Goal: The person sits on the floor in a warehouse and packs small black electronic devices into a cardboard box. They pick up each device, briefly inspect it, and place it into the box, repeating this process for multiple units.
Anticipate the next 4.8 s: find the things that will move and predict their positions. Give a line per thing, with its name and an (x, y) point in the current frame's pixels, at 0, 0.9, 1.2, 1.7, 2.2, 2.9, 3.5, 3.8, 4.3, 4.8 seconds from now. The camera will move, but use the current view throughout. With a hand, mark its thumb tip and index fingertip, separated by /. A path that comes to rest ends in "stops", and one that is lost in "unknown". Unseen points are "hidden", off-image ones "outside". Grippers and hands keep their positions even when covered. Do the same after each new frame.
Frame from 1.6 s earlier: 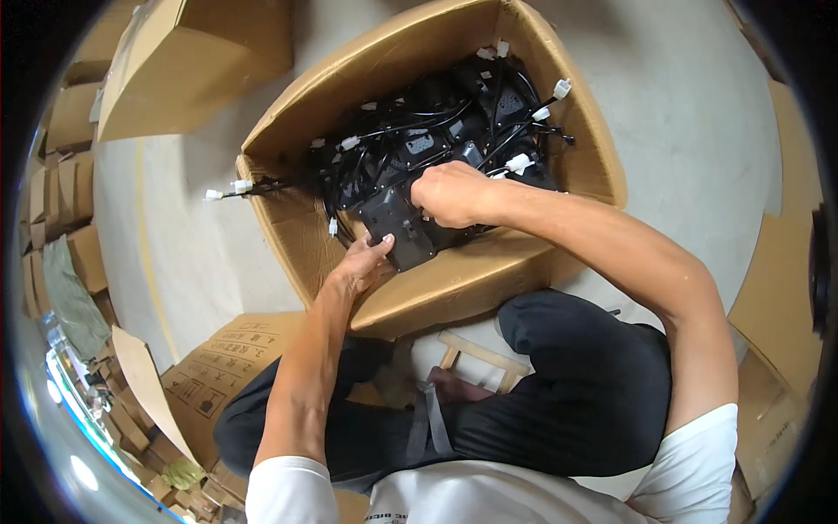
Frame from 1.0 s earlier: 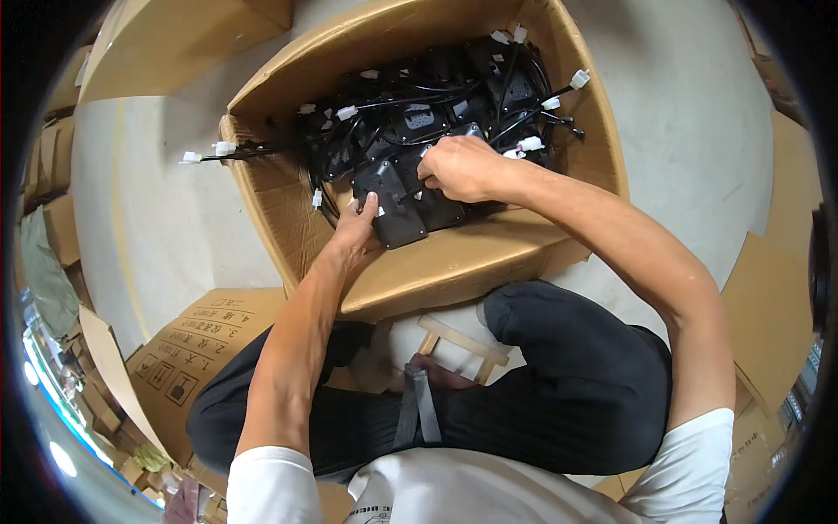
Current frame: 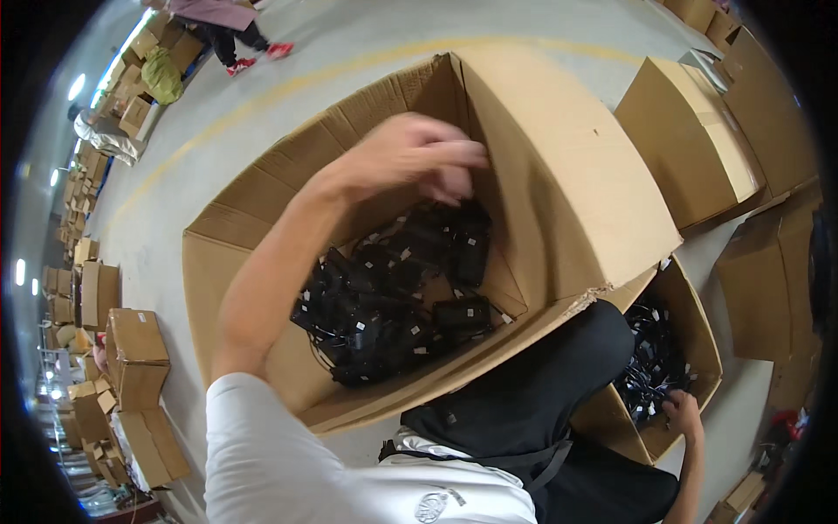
pair of black devices with cables: hidden hidden hidden hidden (416, 139) (640, 285) (794, 332) (806, 348) hidden (779, 348)
left hand: (476, 154)/(474, 172) (423, 221)/(414, 212) (431, 226)/(425, 213) (415, 231)/(399, 213) (396, 111)/(381, 80) (581, 37)/(544, 93) unknown
right hand: (665, 409)/(669, 406) (664, 425)/(669, 423) (660, 427)/(664, 428) (664, 399)/(668, 395) (710, 340)/(723, 314) (734, 346)/(751, 331) (768, 344)/(757, 334) unknown

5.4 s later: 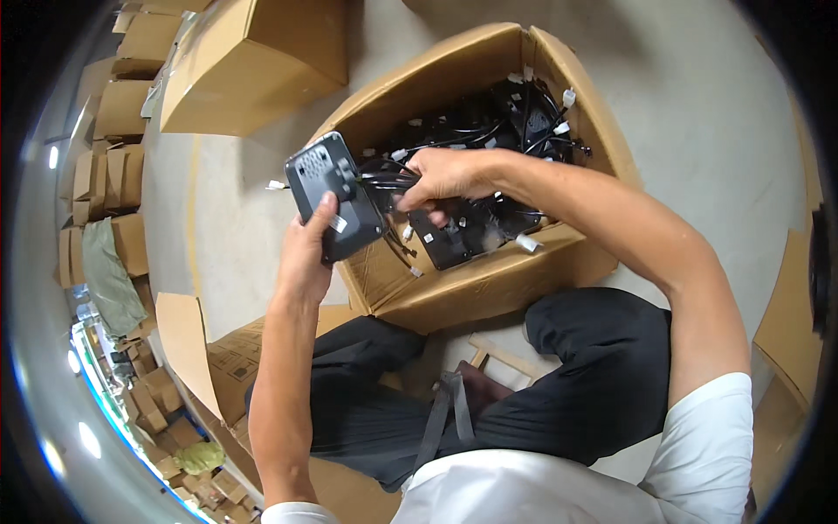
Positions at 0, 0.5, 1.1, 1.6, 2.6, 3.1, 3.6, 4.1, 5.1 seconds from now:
pair of black devices with cables: (334, 196) (401, 248) (411, 242) (413, 238) hidden hidden hidden hidden hidden
black device with cables: hidden hidden hidden hidden hidden hidden (252, 431) (222, 412) (83, 458)
left hand: (338, 197)/(347, 198) (405, 258)/(377, 261) (420, 278)/(404, 267) (414, 275)/(389, 238) (227, 417)/(228, 411) (336, 389)/(329, 389) (230, 416)/(235, 400) (372, 420)/(365, 397) (79, 454)/(69, 423)
right hand: (414, 209)/(417, 207) (439, 238)/(434, 234) (441, 243)/(435, 241) (454, 210)/(446, 202) (412, 221)/(382, 224) (466, 153)/(455, 155) (231, 428)/(212, 432) (228, 415)/(213, 403) unknown

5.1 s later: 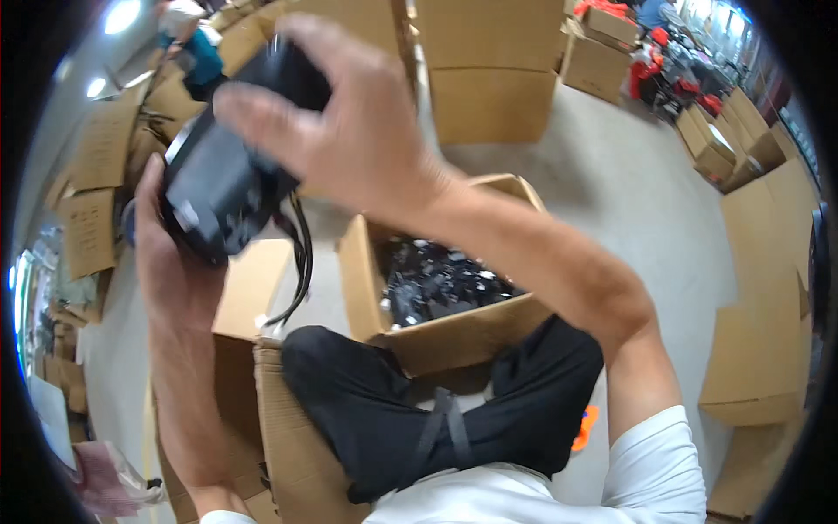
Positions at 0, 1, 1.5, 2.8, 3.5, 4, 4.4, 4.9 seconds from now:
black device with cables: (242, 151) (463, 225) (504, 219) stops
black device with cables: (272, 374) (272, 374) (272, 374) (272, 374) (247, 368) (231, 369) (234, 337) (207, 313)
black device with cables: (302, 369) (302, 369) (302, 369) (302, 369) (302, 369) (293, 378) (287, 384) (227, 358)
left hand: (156, 168)/(201, 146) (470, 234)/(463, 235) (508, 222)/(508, 227) (271, 411)/(275, 413) (235, 384)/(240, 384) (254, 360)/(268, 367) (267, 384)/(273, 385) (196, 349)/(216, 347)
right hand: (228, 129)/(277, 46) (484, 269)/(508, 233) (526, 262)/(536, 249) (563, 269)/(570, 269) (322, 290)/(281, 268) (260, 349)/(240, 337) (257, 333)/(252, 310) (224, 358)/(230, 293)

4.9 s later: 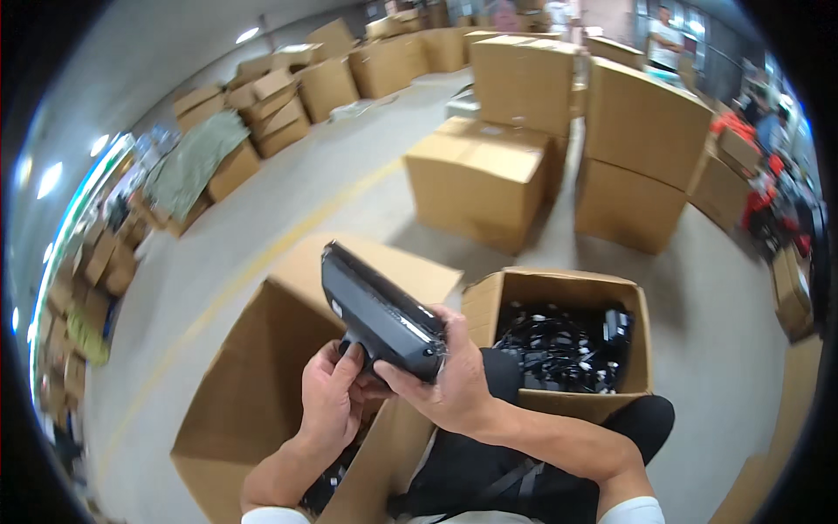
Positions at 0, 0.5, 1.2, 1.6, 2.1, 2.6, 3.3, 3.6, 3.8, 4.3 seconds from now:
black device with cables: (382, 312) (555, 277) (602, 292) (591, 322) (581, 322) (591, 324) stops
black device with cables: (391, 434) (391, 434) (391, 434) (391, 434) (391, 434) (391, 434) (391, 434) (389, 432) (400, 432) (315, 390)
left hand: (347, 337)/(361, 342) (443, 210)/(478, 226) (606, 291)/(597, 293) (590, 319)/(583, 320) (583, 323)/(570, 324) (571, 281)/(559, 276) (349, 434)/(345, 435) (395, 429)/(386, 418) (402, 431)/(391, 420) (334, 368)/(352, 357)
right hand: (394, 361)/(426, 307) (606, 286)/(612, 250) (637, 329)/(634, 324) (619, 338)/(624, 331) (601, 342)/(609, 317) (599, 342)/(596, 321) (650, 375)/(649, 359) (651, 366)/(652, 352) (645, 364)/(645, 351) (358, 392)/(322, 361)

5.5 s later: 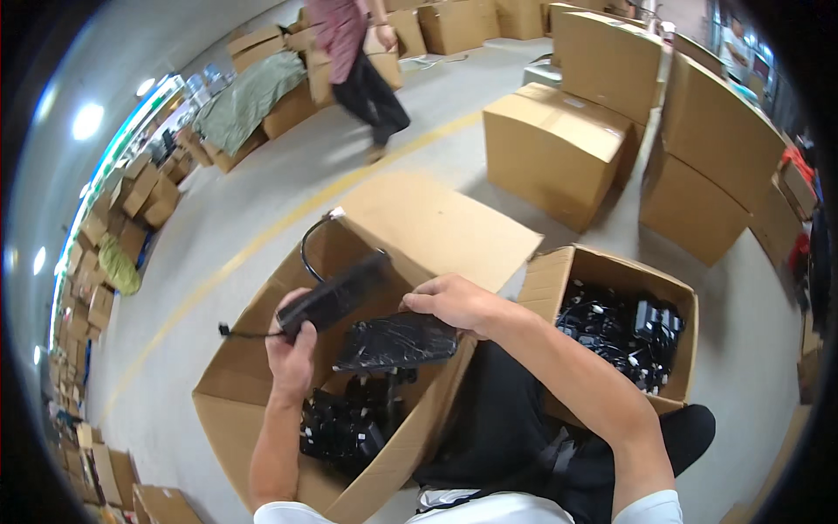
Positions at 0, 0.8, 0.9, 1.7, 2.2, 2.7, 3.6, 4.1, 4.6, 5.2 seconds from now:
black device with cables: (397, 341) (591, 174) (556, 179) (677, 278) (753, 293) (709, 297) (620, 306) stops
black device with cables: (333, 297) (469, 202) (481, 226) hidden hidden hidden hidden hidden hidden hidden
left hand: (312, 319)/(305, 291) (446, 281)/(437, 240) (466, 281)/(452, 235) (644, 244)/(621, 193) (734, 230)/(703, 176) (709, 301)/(700, 277) (620, 304)/(611, 305) (633, 257)/(629, 236) (349, 355)/(348, 362) (389, 401)/(379, 400)
right hand: (409, 303)/(408, 310) (564, 250)/(595, 194) (551, 263)/(588, 203) (717, 247)/(695, 237) (779, 256)/(767, 234) (760, 235)/(746, 216) (635, 323)/(634, 307) (632, 324)/(630, 300) (701, 348)/(702, 330) (676, 372)/(678, 364)

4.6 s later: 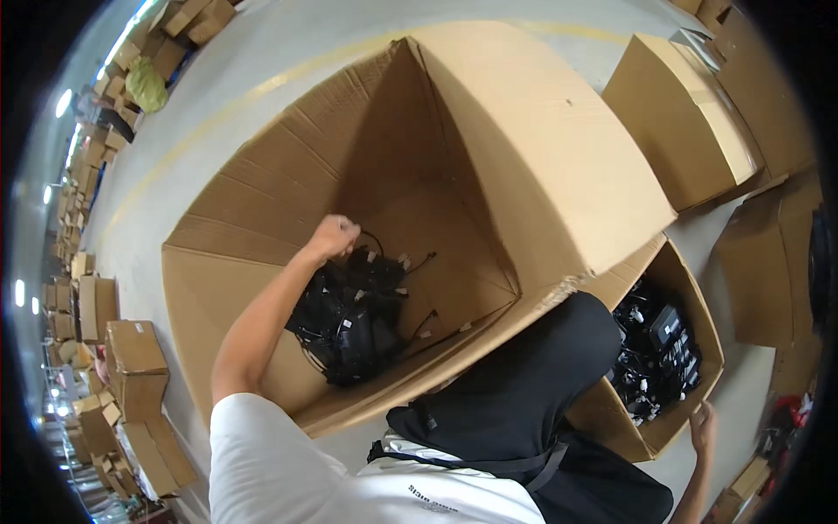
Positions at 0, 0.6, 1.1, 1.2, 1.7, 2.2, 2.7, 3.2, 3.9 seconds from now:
pair of black devices with cables: hidden hidden hidden hidden (493, 217) (702, 506) (718, 510) (713, 426) (698, 423)
left hand: (359, 230)/(354, 237) (384, 288)/(374, 281) (363, 277)/(358, 280) (364, 259)/(366, 252) (537, 28)/(523, 37) unknown
right hand: (691, 414)/(702, 398) (664, 423)/(669, 414) (654, 413)/(661, 407) (660, 413)/(667, 406) (721, 398)/(729, 382) (753, 464)/(762, 432) unknown

